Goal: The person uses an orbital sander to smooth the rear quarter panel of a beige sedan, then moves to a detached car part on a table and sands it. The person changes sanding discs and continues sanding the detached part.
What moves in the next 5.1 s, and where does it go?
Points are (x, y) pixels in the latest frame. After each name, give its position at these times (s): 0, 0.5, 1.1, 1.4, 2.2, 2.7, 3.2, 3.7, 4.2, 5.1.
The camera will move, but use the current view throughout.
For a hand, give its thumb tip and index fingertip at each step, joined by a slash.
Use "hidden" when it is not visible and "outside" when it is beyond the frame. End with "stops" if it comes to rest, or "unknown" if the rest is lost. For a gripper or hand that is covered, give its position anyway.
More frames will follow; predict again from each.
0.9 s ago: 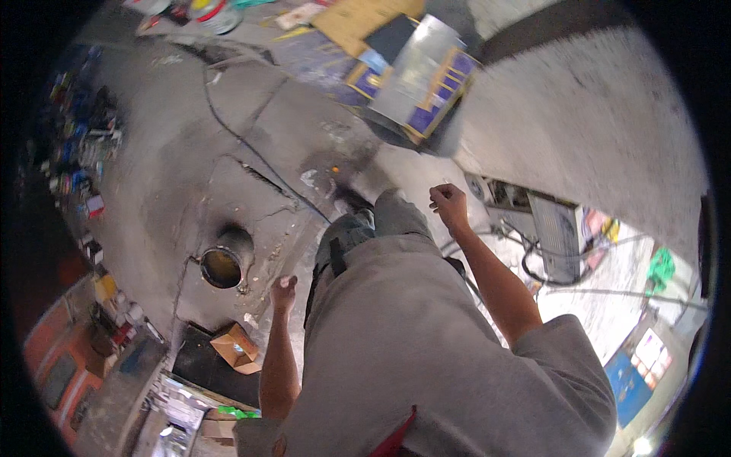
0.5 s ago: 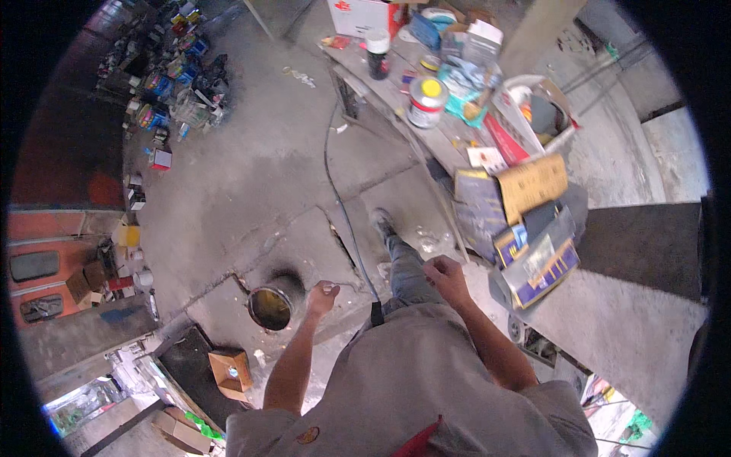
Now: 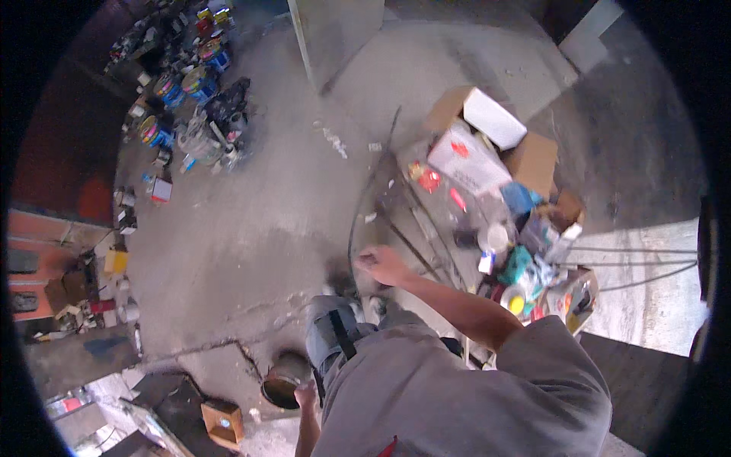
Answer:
left hand: (315, 379)/(312, 385) (224, 216)/(220, 224) (217, 123)/(213, 132) (212, 125)/(212, 131) (207, 31)/(204, 37) (208, 25)/(205, 29) outside outside outside outside
right hand: (357, 264)/(363, 260) (322, 154)/(334, 163) (269, 61)/(277, 62) outside outside outside outside outside outside outside

